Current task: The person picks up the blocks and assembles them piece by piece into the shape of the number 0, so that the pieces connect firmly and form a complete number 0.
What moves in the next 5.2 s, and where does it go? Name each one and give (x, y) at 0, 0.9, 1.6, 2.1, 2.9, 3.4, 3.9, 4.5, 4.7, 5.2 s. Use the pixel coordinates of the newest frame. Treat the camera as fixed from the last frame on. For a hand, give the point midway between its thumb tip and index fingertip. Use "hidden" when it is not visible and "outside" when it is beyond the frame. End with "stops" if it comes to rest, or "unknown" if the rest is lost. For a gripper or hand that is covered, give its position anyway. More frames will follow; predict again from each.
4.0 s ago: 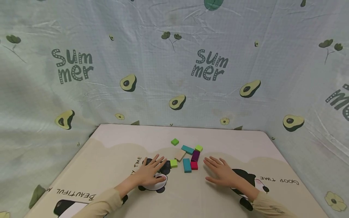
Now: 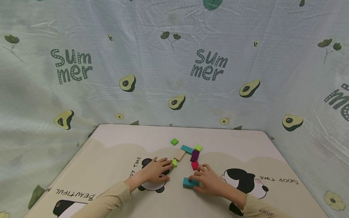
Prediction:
lime green square block: (174, 163) (174, 163) (174, 163) (174, 165) (174, 169) (174, 173) (176, 176) (180, 180) stops
left hand: (169, 171) (170, 171) (170, 169) (171, 164) (172, 168) (172, 172) (175, 176) (179, 180) stops

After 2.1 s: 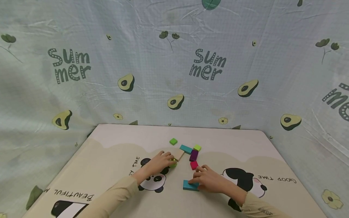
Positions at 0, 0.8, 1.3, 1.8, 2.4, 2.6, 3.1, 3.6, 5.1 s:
lime green square block: (173, 165) (173, 168) (173, 173) (175, 176) (179, 180) stops
left hand: (170, 164) (171, 168) (171, 172) (174, 176) (178, 180) (178, 181) (178, 181) (174, 183) (174, 187)

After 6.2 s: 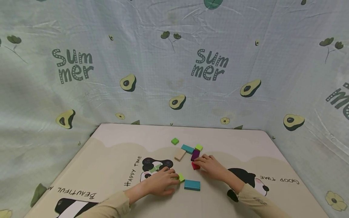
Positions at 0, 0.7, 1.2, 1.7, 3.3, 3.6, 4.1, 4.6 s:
red square block: (195, 166) (199, 168) (200, 169) (203, 174) (205, 182) stops
right hand: (194, 168) (195, 169) (196, 170) (200, 176) (201, 184) stops

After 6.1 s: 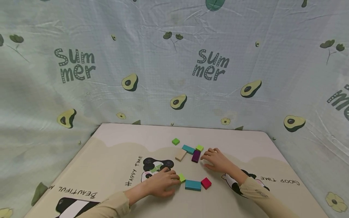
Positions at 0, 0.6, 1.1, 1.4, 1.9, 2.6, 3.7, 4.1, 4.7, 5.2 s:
purple rectangular block: (196, 156) (196, 156) (196, 157) (195, 158) (196, 159) (199, 161) (201, 163) (203, 164) (206, 167) (208, 169)
right hand: (200, 163) (195, 156) (194, 157) (193, 157) (193, 159) (195, 161) (197, 163) (199, 164) (202, 167) (204, 170)

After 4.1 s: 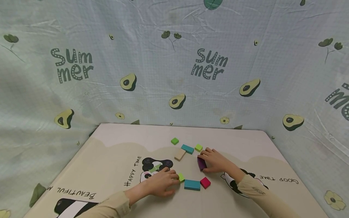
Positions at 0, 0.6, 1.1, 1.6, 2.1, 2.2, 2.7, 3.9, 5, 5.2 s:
purple rectangular block: (202, 163) (205, 166) (207, 169) (208, 171) stops
left hand: (176, 187) (176, 187) (176, 187) (176, 187) (176, 187) (176, 187) (176, 187) (176, 187) (173, 165) (172, 160)
right hand: (198, 164) (201, 166) (204, 169) stops

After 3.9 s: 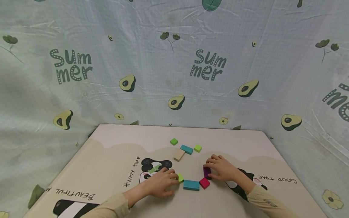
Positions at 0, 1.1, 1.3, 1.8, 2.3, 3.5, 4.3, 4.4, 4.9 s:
natural wood rectangular block: (179, 155) (179, 155) (179, 155) (179, 155) (179, 155) (177, 158) (175, 161) (174, 161) (174, 164)
left hand: (175, 187) (172, 165) (171, 161) (173, 155) (177, 153) (175, 158) (173, 160) (173, 160) (172, 163)

